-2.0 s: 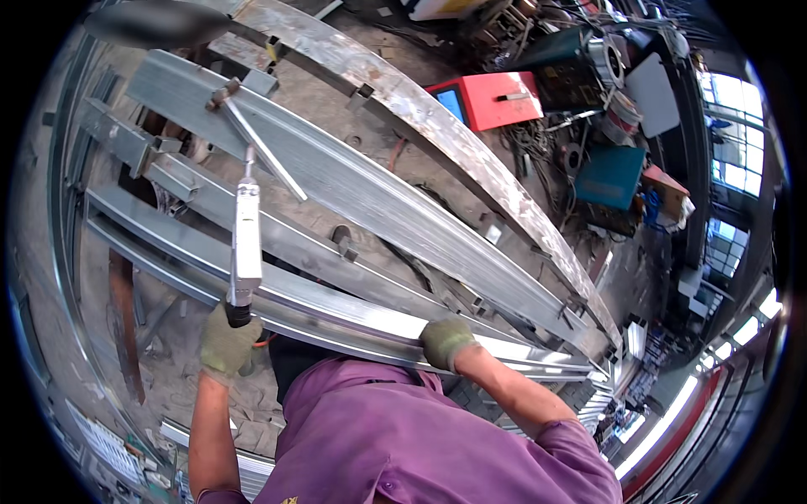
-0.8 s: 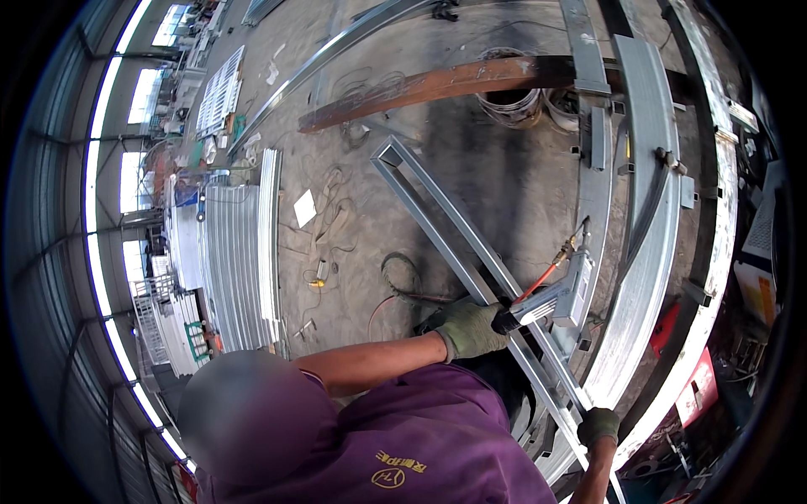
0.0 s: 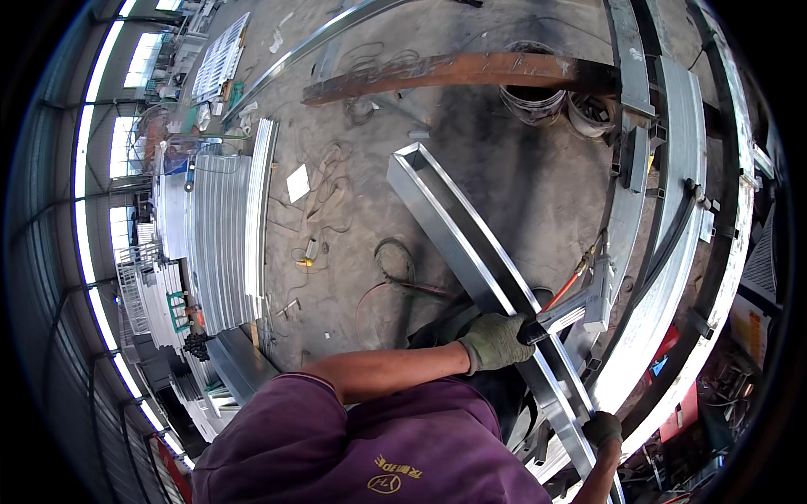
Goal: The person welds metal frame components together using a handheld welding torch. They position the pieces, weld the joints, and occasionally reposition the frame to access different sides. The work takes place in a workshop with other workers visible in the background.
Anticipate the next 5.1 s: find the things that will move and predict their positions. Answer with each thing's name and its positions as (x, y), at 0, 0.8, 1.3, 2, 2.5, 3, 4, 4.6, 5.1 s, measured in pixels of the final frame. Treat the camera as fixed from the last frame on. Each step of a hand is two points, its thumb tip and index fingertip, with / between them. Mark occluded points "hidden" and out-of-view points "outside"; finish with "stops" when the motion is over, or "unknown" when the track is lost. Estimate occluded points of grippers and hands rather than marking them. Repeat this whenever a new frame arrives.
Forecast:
long rectangular metal frame: (517, 318) (513, 327) (521, 354) (511, 332) (467, 285) (442, 265) (445, 253) (460, 257) (466, 258)
silver handheld welding torch: (595, 292) (587, 284) (481, 228) (517, 208) (551, 223) (541, 231) (511, 228) (502, 225) (511, 224)
left hand: (532, 350)/(524, 326) (529, 339)/(525, 323) (472, 306)/(467, 301) (496, 292)/(486, 284) (520, 316)/(509, 306) (448, 273)/(418, 235) (412, 196)/(386, 169) (449, 191)/(386, 200) (453, 187)/(405, 202)
right hand: (584, 427)/(589, 423) (580, 407)/(595, 404) (564, 404)/(584, 392) (581, 410)/(580, 405) (531, 329)/(560, 299) (511, 267)/(518, 255) (487, 258)/(497, 243) (480, 254)/(487, 241) (488, 255)/(495, 242)

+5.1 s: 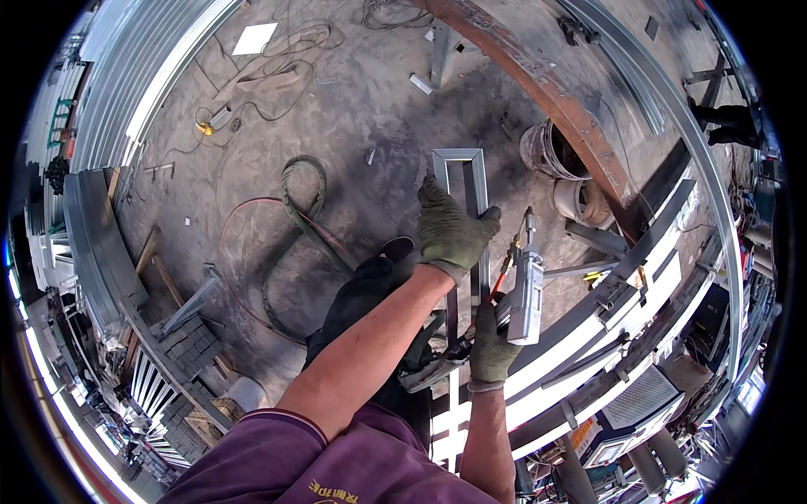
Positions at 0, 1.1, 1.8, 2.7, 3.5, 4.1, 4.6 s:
long rectangular metal frame: (464, 296) (472, 297) (483, 310) (492, 303) stops
silver handheld welding torch: (526, 296) (603, 336) (698, 412) (570, 254) (557, 252) (555, 255) (551, 260)
left hand: (495, 216)/(424, 180) (502, 222)/(428, 178) (515, 245)/(450, 201) (523, 252)/(466, 203) (519, 249)/(466, 205) (515, 247)/(465, 204) (518, 256)/(467, 204)
right hand: (485, 305)/(498, 297) (548, 345)/(567, 327) (660, 422)/(670, 405) (545, 295)/(549, 278) (532, 291)/(538, 281) (527, 294)/(532, 286) (517, 297)/(524, 287)

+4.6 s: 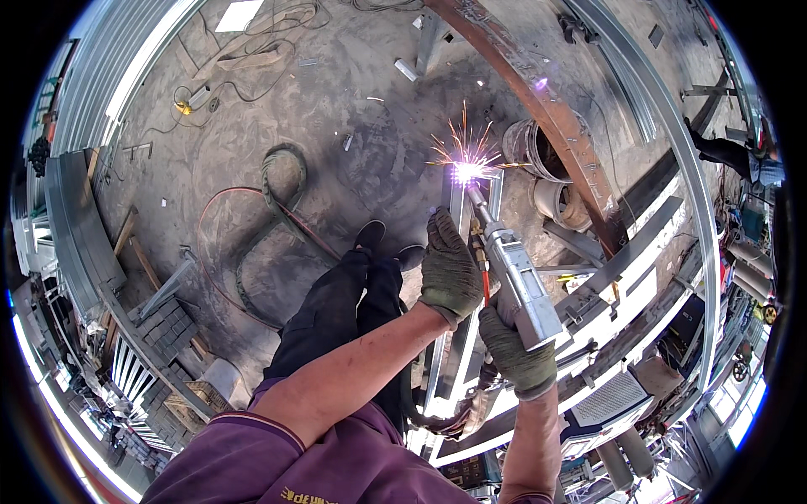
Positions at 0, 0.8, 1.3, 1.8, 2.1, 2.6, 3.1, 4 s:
silver handheld welding torch: (520, 282) (532, 303) (521, 296) (520, 296) (519, 295) (517, 294) (515, 297) (505, 297)

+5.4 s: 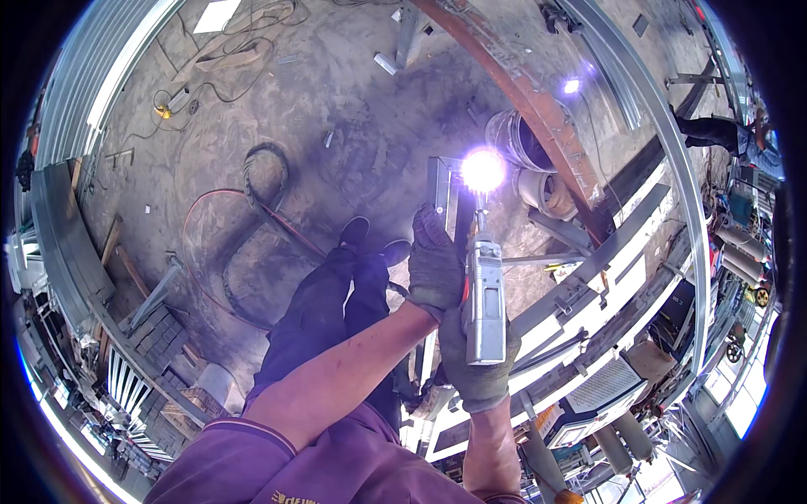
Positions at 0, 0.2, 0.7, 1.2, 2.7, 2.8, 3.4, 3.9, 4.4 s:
left hand: (482, 252)/(422, 204) (479, 248)/(420, 202) (462, 245)/(423, 208) (457, 243)/(424, 206) stops

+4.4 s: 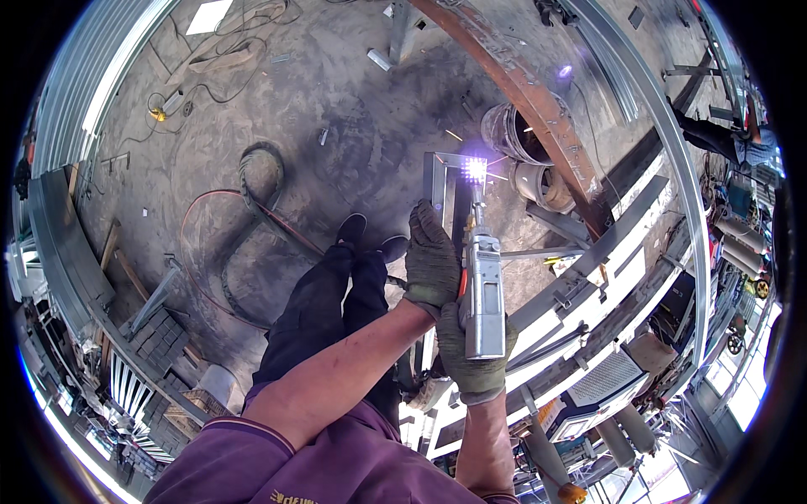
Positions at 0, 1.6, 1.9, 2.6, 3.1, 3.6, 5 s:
silver handheld welding torch: (484, 291) (480, 292) (460, 305) (375, 199) (397, 198) (405, 201) (418, 206)
metal-handled hammer: (555, 346) (555, 346) (555, 346) (555, 346) (556, 349) (620, 309) (540, 124)
left hand: (451, 240)/(419, 202) (463, 235)/(424, 205) (425, 231)/(436, 240) (428, 251)/(419, 249) (440, 252)/(428, 244) (444, 248)/(433, 244) (453, 254)/(440, 246)
right hand: (450, 306)/(458, 306) (446, 311)/(452, 309) (432, 320)/(445, 307) (524, 337)/(531, 354) (524, 349)/(523, 358) (582, 341)/(558, 333) (573, 183)/(583, 200)

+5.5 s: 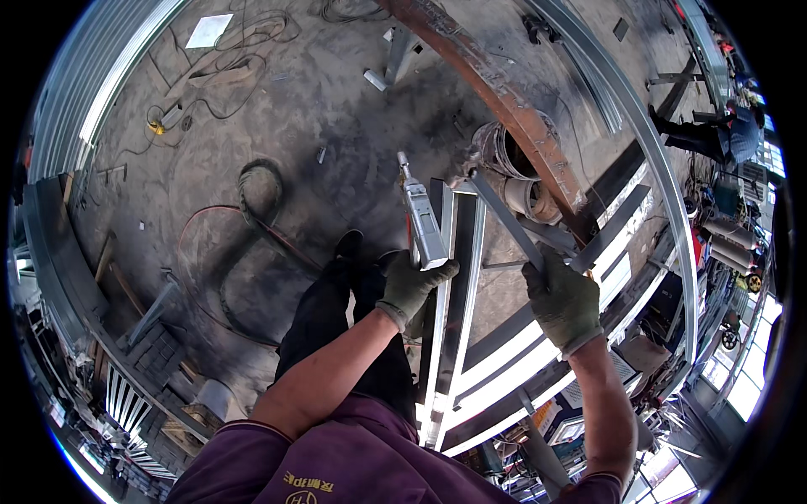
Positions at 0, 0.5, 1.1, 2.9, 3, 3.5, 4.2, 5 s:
long rectangular metal frame: (450, 312) (449, 316) (438, 331) (446, 305) (448, 302) (449, 292) stops
silver handheld welding torch: (424, 223) (416, 223) (345, 221) (472, 309) (470, 308) (461, 293) (461, 285) (455, 288)
metal-handled hammer: (508, 220) (523, 260) (526, 382) (538, 353) stops
left hand: (454, 266)/(440, 261) (448, 266)/(435, 263) (389, 267)/(386, 275) (437, 268)/(450, 260) (441, 268)/(454, 258) (443, 276)/(452, 264) (437, 271)/(450, 262) (434, 268)/(445, 265)
right hand: (529, 266)/(543, 272) (515, 311)/(524, 314) (507, 383)/(498, 387) (446, 317)/(447, 308) (439, 314)/(443, 305) (427, 290)/(431, 288) (426, 280)/(431, 278) (416, 282)/(424, 279)

